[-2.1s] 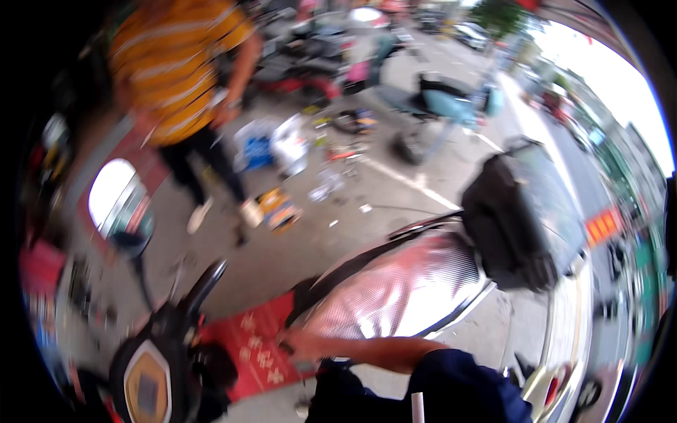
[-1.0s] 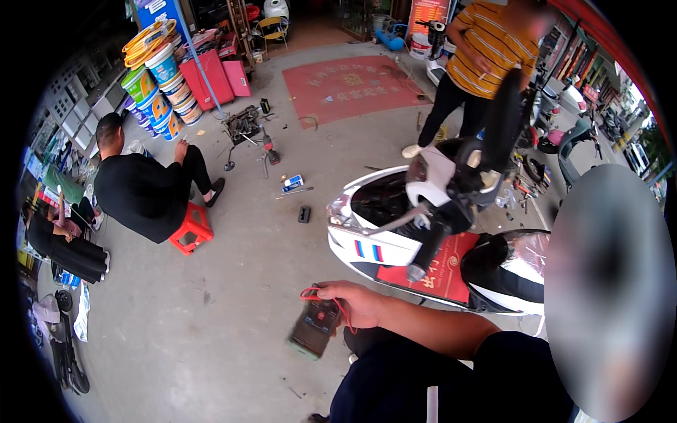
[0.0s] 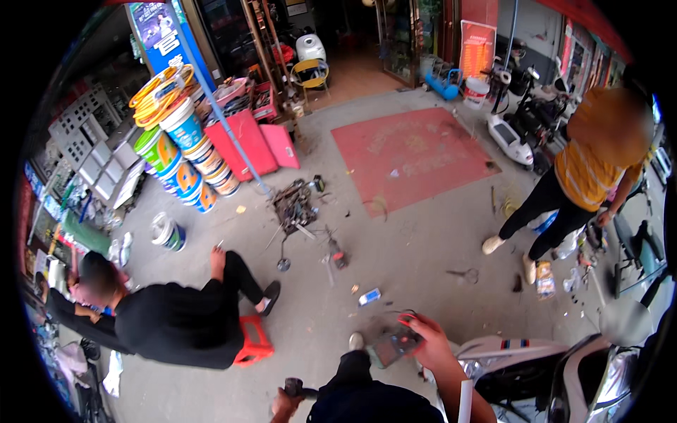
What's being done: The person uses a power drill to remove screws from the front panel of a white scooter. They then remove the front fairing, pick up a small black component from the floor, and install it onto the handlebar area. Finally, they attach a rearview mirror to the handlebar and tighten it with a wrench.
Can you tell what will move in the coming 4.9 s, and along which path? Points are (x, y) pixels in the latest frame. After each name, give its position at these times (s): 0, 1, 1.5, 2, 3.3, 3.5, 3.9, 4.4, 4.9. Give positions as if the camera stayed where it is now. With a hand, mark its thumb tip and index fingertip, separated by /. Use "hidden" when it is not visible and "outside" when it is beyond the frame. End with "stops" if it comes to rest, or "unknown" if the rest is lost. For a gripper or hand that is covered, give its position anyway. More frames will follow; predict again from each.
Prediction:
dark multimeter with red and black leads: (395, 344) (408, 158) (382, 119) (318, 108) (320, 82) (323, 75) (319, 71) (321, 70) (325, 70)
dark gray cordless drill: (297, 389) (288, 229) (286, 210) stops
left hand: (304, 401)/(283, 396) (279, 224)/(284, 232) (285, 214)/(290, 216) (314, 126)/(312, 129) (321, 71)/(316, 77) (324, 68)/(320, 75) (321, 69)/(317, 73) (322, 66)/(318, 70) (326, 66)/(323, 71)
right hand: (413, 320)/(401, 316) (411, 145)/(406, 150) (380, 116)/(380, 121) (317, 105)/(314, 108) (318, 83)/(315, 89) (326, 76)/(318, 83) (320, 70)/(316, 77) stops

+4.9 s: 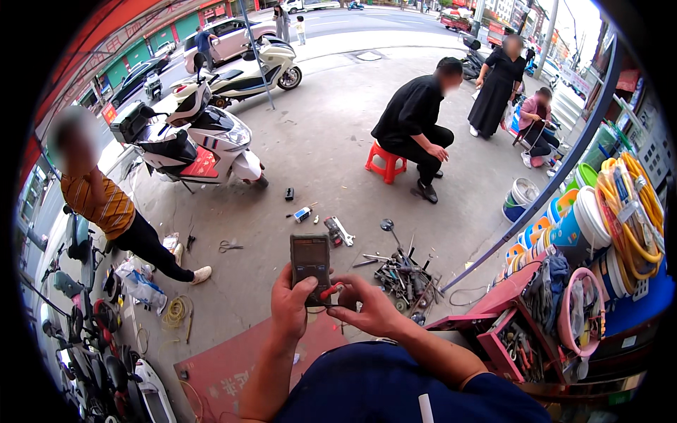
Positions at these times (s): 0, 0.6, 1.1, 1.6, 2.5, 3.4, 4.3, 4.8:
dark multimeter with red and black leads: (311, 269) (352, 315) (381, 328) (370, 311) (399, 305) hidden hidden hidden
left hand: (310, 279)/(315, 260) (343, 343)/(344, 308) (355, 345)/(364, 320) (362, 332)/(360, 306) (323, 315)/(323, 313) (302, 340)/(298, 345) (277, 373)/(283, 379) (250, 353)/(252, 361)
right hand: (331, 312)/(333, 281) (363, 285)/(368, 274) (381, 284)/(388, 278) (382, 301)/(385, 295) (400, 308)/(410, 299) (542, 289)/(548, 289) (427, 330)/(432, 326) (388, 325)/(391, 330)

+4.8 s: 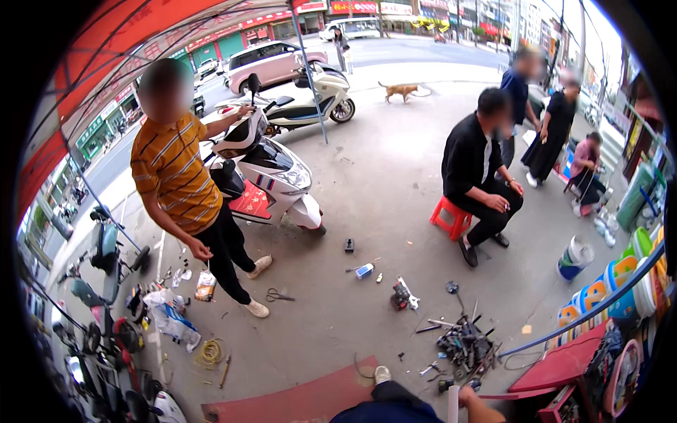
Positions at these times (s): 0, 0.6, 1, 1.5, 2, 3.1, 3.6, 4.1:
left hand: outside (284, 392)/(282, 396) (272, 302)/(272, 307) (256, 208)/(255, 211) (245, 120)/(239, 120) (242, 121)/(238, 117) (275, 139)/(272, 136) (308, 226)/(308, 227)
right hand: (449, 399)/(450, 403) (402, 310)/(404, 310) (394, 373)/(395, 378) (358, 249)/(360, 253) (375, 273)/(375, 277) (353, 246)/(355, 252) (330, 270)/(332, 275) (320, 351)/(318, 353)

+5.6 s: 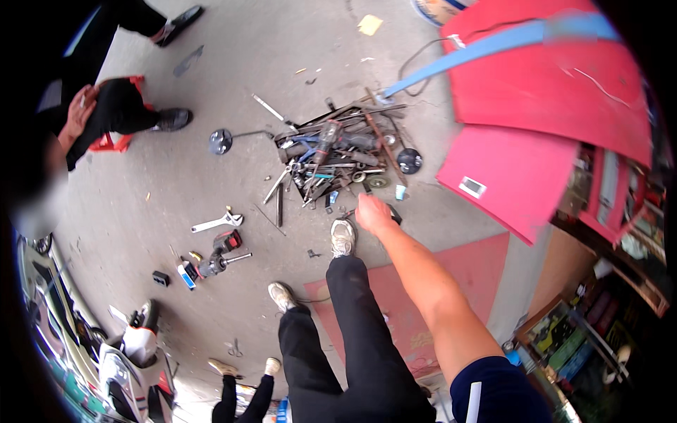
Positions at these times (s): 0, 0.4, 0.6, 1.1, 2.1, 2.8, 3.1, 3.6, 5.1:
teal and black folding hex key set: (316, 182) (326, 176) (355, 194) (172, 421) outside (111, 422) outside outside (106, 415)
left hand: outside outside outside outside/(187, 412) outside outside outside outside outside
right hand: (360, 209)/(364, 206) (343, 178)/(346, 177) (359, 196)/(379, 187) (187, 412)/(198, 413) outside (106, 420)/(107, 418) outside outside outside/(105, 422)

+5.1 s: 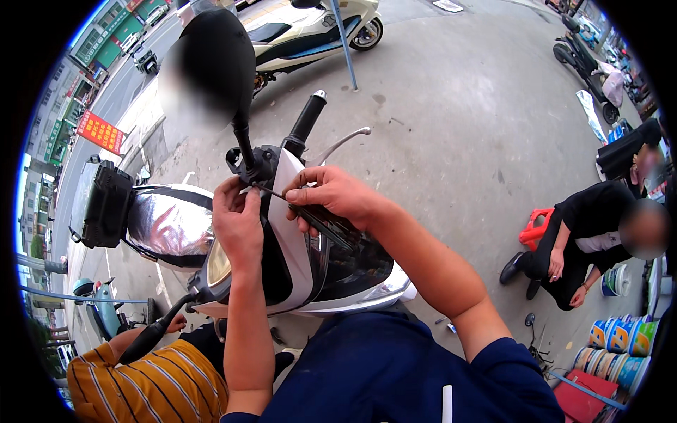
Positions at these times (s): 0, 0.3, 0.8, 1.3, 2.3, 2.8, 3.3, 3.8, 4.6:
teal and black folding hex key set: (326, 224) (303, 196) (355, 239) (378, 243) (382, 280) (371, 283) (371, 285) (372, 276) (384, 278)
left hand: (253, 189)/(242, 179) (254, 189)/(244, 179) (265, 209)/(252, 197) (378, 263)/(363, 222) (383, 283)/(386, 260) (373, 284)/(371, 238) (367, 274)/(364, 258) (370, 277)/(367, 253) (382, 278)/(376, 254)
right hand: (292, 195)/(288, 199) (283, 206)/(287, 204) (348, 192)/(336, 191) (381, 209)/(379, 203) (399, 266)/(392, 252) (389, 282)/(380, 258) (390, 288)/(380, 264) (384, 285)/(374, 253) (387, 271)/(382, 251)

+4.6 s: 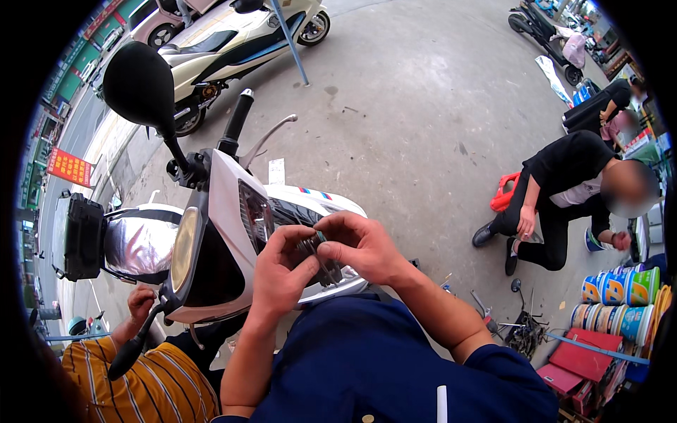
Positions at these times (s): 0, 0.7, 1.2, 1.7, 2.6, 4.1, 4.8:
teal and black folding hex key set: (323, 257) (312, 242) (259, 198) (253, 188) (251, 220) (259, 209) (260, 208)
left hand: (321, 258)/(311, 235) (288, 222)/(292, 221) (223, 186)/(234, 181) (219, 184)/(224, 175) (194, 185)/(197, 183) (203, 184)/(199, 179) (206, 184)/(201, 179)
right hand: (323, 249)/(318, 231) (342, 217)/(308, 232) (252, 207)/(265, 211) (244, 192)/(262, 202) (239, 195)/(237, 220) (246, 192)/(246, 215) (244, 192)/(251, 210)

